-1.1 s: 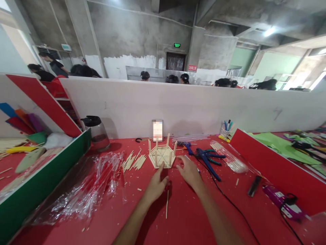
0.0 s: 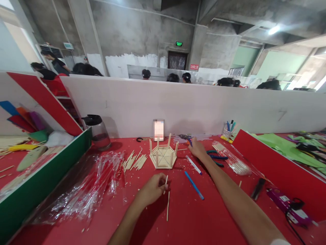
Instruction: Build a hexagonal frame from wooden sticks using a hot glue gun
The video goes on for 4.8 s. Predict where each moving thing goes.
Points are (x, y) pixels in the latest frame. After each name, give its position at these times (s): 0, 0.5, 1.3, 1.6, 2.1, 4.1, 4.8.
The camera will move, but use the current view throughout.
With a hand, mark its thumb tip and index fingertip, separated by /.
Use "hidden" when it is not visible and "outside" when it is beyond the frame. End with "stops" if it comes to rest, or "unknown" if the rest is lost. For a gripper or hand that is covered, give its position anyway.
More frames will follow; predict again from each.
blue hot glue gun: (187, 139) (202, 131) (192, 164) (181, 172) (172, 173) (172, 173) (185, 176)
short wooden stick: (166, 183) (154, 171) (148, 167) hidden hidden hidden hidden
left hand: (170, 186)/(167, 185) (153, 176)/(153, 179) (148, 173)/(149, 164) (148, 175)/(151, 170) (152, 179)/(156, 166) (153, 179)/(156, 172) (152, 180)/(157, 173)
right hand: (190, 146)/(190, 141) (198, 136)/(201, 136) (189, 174)/(188, 169) (177, 176)/(180, 177) (169, 177)/(174, 174) (170, 175)/(173, 174) (185, 176)/(189, 177)

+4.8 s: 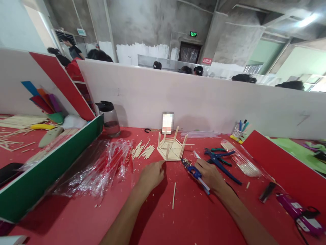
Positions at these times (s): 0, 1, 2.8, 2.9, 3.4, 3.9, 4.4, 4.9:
blue hot glue gun: (193, 171) (192, 170) (197, 138) (197, 140) (199, 142) stops
short wooden stick: hidden hidden (179, 173) (179, 171) (175, 162) (172, 161) (171, 160) (170, 160)
left hand: (159, 170)/(164, 164) (160, 170)/(163, 165) (177, 171)/(180, 171) (176, 170)/(179, 170) (173, 172)/(179, 159) (170, 173)/(176, 156) (166, 168)/(173, 159) (157, 167)/(164, 158)
right hand: (191, 171)/(195, 172) (192, 169)/(196, 173) (200, 144)/(201, 144) (199, 145)/(201, 143) (181, 176)/(176, 162) (179, 177)/(175, 158) (178, 175)/(175, 157) (176, 173)/(173, 155)

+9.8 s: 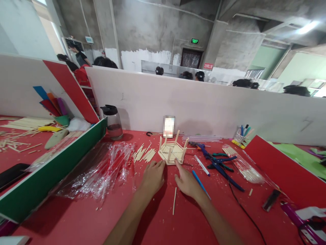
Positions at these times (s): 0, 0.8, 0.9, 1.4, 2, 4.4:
left hand: (159, 174)/(166, 162) (161, 174)/(167, 162) (161, 174)/(168, 163) (167, 178)/(174, 172) (166, 175)/(171, 162) (159, 171)/(163, 159)
right hand: (176, 176)/(174, 158) (178, 175)/(176, 158) (180, 175)/(177, 158) (180, 173)/(177, 157) (180, 172)/(178, 157) (184, 159)/(181, 160)

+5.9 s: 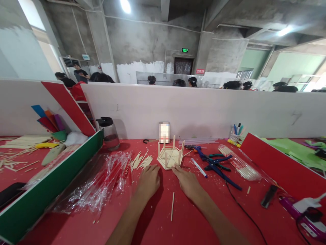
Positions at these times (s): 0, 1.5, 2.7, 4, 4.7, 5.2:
left hand: (155, 176)/(160, 169) (144, 169)/(145, 169) (164, 169)/(163, 174) (156, 175)/(164, 166) (155, 174)/(161, 164) (155, 175)/(161, 164)
right hand: (184, 181)/(171, 168) (188, 181)/(174, 167) (171, 189)/(165, 169) (177, 176)/(172, 164) stops

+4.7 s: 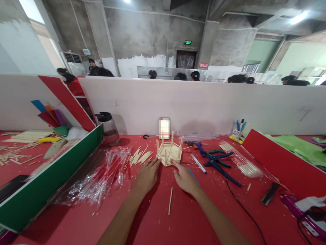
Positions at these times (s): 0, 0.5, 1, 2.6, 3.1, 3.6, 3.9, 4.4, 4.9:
blue long-handled cutters: (220, 167) (220, 167) (220, 167) (221, 169) (219, 161) (203, 168) (188, 174) (186, 173) (177, 172)
short wooden stick: (162, 161) (162, 161) (161, 161) (173, 169) (172, 169) (171, 168) (169, 169) (168, 166) (162, 166)
left hand: (154, 170)/(161, 160) (154, 170)/(161, 160) (154, 171)/(160, 160) (169, 172)/(171, 177) (170, 173)/(173, 173) (173, 171)/(173, 173) (172, 167)/(171, 170) (171, 168)/(171, 169) (162, 169)/(161, 163)
right hand: (175, 172)/(170, 159) (174, 172)/(169, 159) (174, 172)/(168, 158) (222, 165)/(216, 155) (222, 166)/(218, 155) unknown

